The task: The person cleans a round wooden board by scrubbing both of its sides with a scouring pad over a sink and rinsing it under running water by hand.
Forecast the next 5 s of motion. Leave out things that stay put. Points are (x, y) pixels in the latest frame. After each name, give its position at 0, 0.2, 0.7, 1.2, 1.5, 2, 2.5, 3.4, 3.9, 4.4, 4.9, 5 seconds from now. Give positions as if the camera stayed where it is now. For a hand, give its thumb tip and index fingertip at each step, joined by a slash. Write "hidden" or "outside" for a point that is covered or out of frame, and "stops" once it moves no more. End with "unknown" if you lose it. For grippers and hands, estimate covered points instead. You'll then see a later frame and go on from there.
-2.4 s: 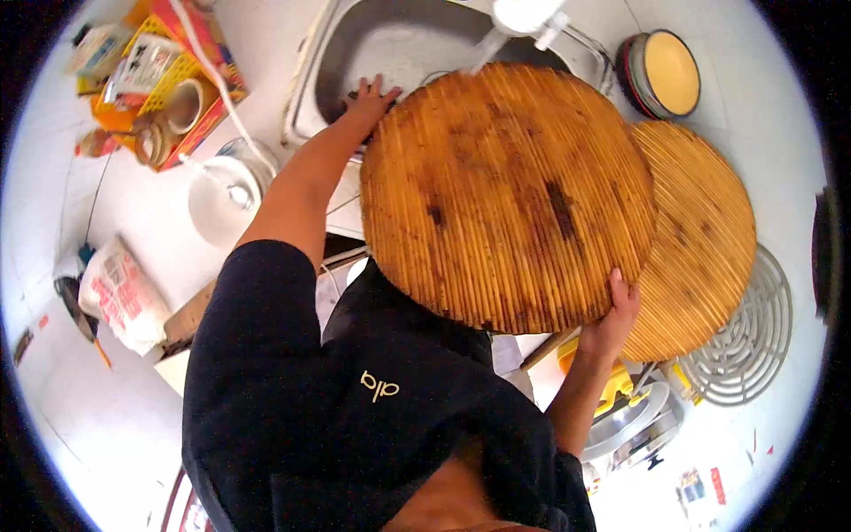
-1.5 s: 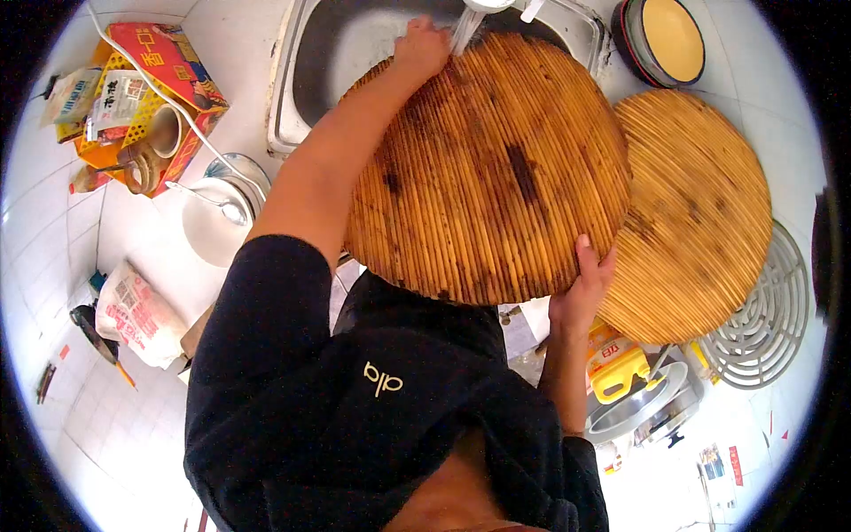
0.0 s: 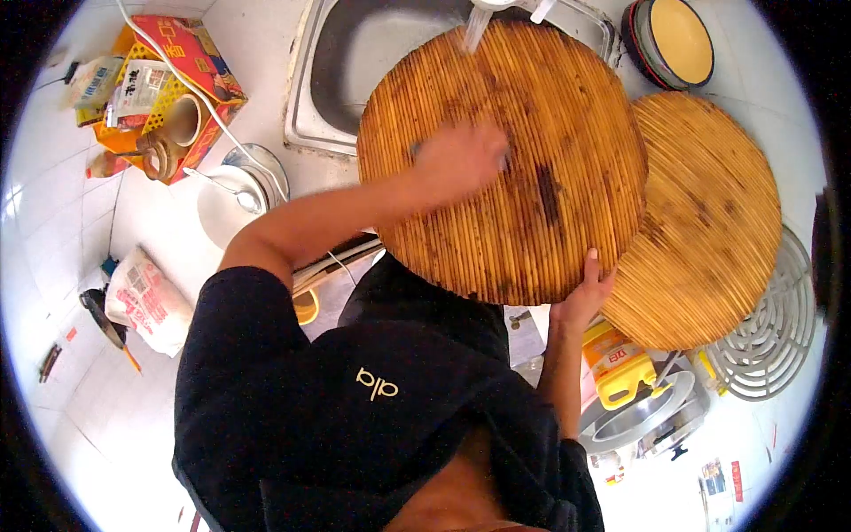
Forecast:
round slatted wooden board: (503, 162) (502, 162) (502, 161) (495, 178) (461, 173) (403, 159) (343, 130) (363, 117) (421, 120) (423, 122) (392, 119) (400, 121)
steel wool scouring pad: (463, 154) (459, 102) (440, 147) (372, 61) hidden hidden hidden hidden hidden hidden hidden hidden
left hand: (497, 164)/(493, 145) (468, 111)/(460, 98) (450, 159)/(446, 137) (395, 23)/(380, 25) (365, 47)/(373, 60) (264, 95)/(272, 96) (199, 159)/(201, 144) (261, 193)/(258, 181) (338, 185)/(329, 169) (352, 188)/(360, 165) (409, 234)/(402, 202) (420, 231)/(416, 203)
right hand: (595, 251)/(610, 240) (594, 253)/(608, 241) (588, 252)/(605, 240) (606, 254)/(612, 239) (598, 223)/(595, 211) (509, 96)/(529, 73) (273, 132)/(269, 73) (475, 33)/(478, 25) (420, 75)/(424, 49) (389, 149)/(385, 102) (405, 153)/(411, 98) (429, 115)/(432, 76)

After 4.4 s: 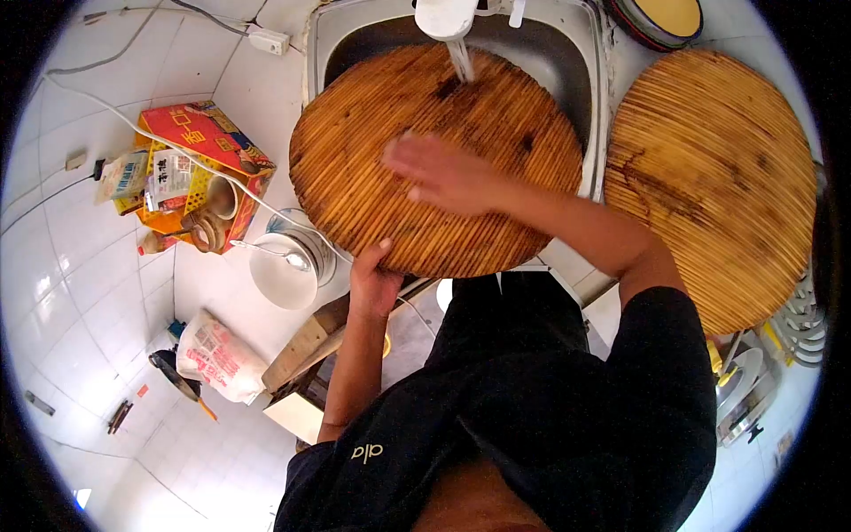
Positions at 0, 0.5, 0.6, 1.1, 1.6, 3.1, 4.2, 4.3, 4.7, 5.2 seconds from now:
round slatted wooden board: (436, 161) (405, 166) (415, 164) (425, 159) (423, 164) (432, 205) (464, 194) (460, 195) (455, 197) (257, 250)
left hand: (384, 239)/(388, 214) (444, 272)/(434, 241) (456, 266)/(450, 238) (502, 239)/(483, 211) (358, 247)/(376, 216) (313, 283)/(316, 235) (347, 274)/(353, 236) (348, 277)/(354, 238) (337, 274)/(338, 234) (224, 394)/(188, 345)
right hand: (411, 194)/(397, 149) (426, 196)/(419, 140) (442, 151)/(436, 111) (440, 191)/(421, 141) (474, 94)/(482, 78) (491, 65)/(496, 39) outside (504, 30)/outside (384, 181)/(379, 127) (485, 200)/(475, 170)

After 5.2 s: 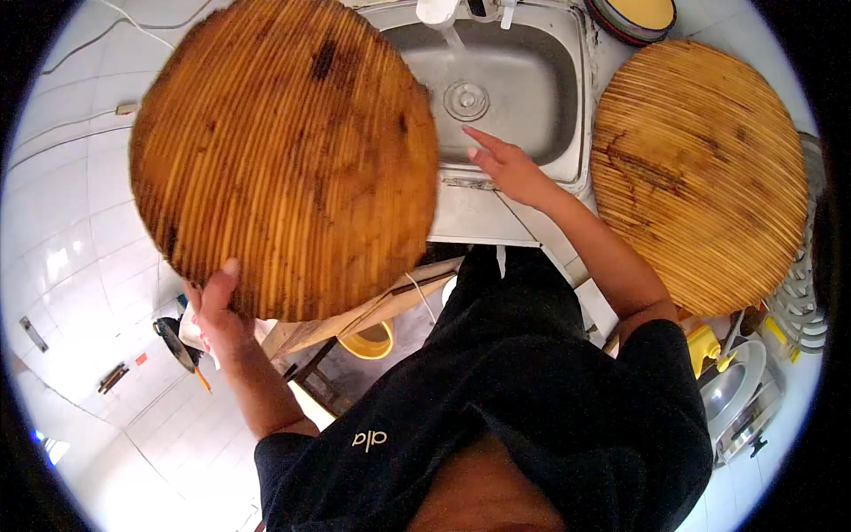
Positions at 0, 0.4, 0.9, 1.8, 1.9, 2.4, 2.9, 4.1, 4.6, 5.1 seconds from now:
round slatted wooden board: (285, 157) (298, 159) (338, 219) (491, 176) (498, 170) (505, 150) (511, 153) (548, 147) (475, 147) (411, 151)
left hand: (226, 265)/(207, 232) (247, 303)/(225, 283) (290, 377)/(269, 370) (400, 260)/(398, 226) (366, 254)/(341, 233) (375, 196)/(389, 175) (457, 67)/(448, 59) (454, 62)/(462, 74) (374, 77)/(383, 80) (293, 154)/(299, 148)
right hand: (469, 152)/(465, 135) (510, 128)/(472, 120) (555, 157)/(482, 162) (607, 192)/(607, 171) (613, 180)/(606, 171) (609, 179)/(606, 169) (604, 216)/(612, 192) (630, 239)/(633, 206) (593, 176)/(585, 172) (532, 125)/(549, 116)

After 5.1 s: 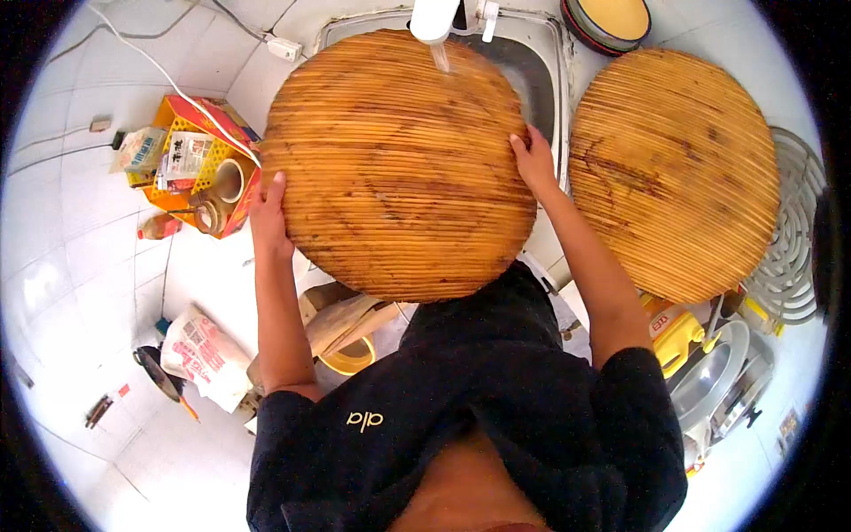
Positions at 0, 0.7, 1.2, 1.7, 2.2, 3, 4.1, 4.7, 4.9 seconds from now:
round slatted wooden board: (398, 166) (363, 129) (376, 137) (417, 142) (423, 150) (418, 148) (411, 150) stops
left hand: (280, 172)/(284, 166) (264, 186)/(265, 184) (373, 220)/(345, 207) (475, 227)/(460, 208) (382, 212)/(379, 195) (384, 206)/(374, 192) (381, 211)/(378, 196) (375, 209)/(370, 186) (361, 216)/(358, 189)
right hand: (512, 136)/(528, 126) (372, 158)/(373, 111) (400, 113)/(423, 88) (449, 84)/(462, 73) (412, 137)/(415, 108) (443, 91)/(452, 81) (424, 119)/(436, 100) (435, 91)/(441, 81) (502, 34)/(519, 29)

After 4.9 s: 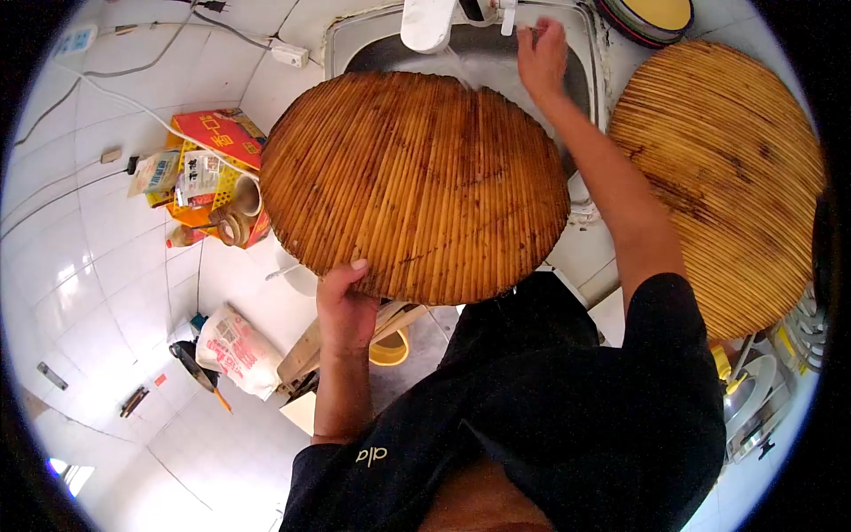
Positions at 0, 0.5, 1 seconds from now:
round slatted wooden board: (414, 188) (450, 183) (433, 201)
white faucet handle: (508, 17) (506, 5) outside
left hand: (359, 264)/(361, 227) (355, 254)/(361, 216) (352, 286)/(354, 245)
right hand: (524, 26)/(544, 19) (495, 15)/outside (490, 1)/outside

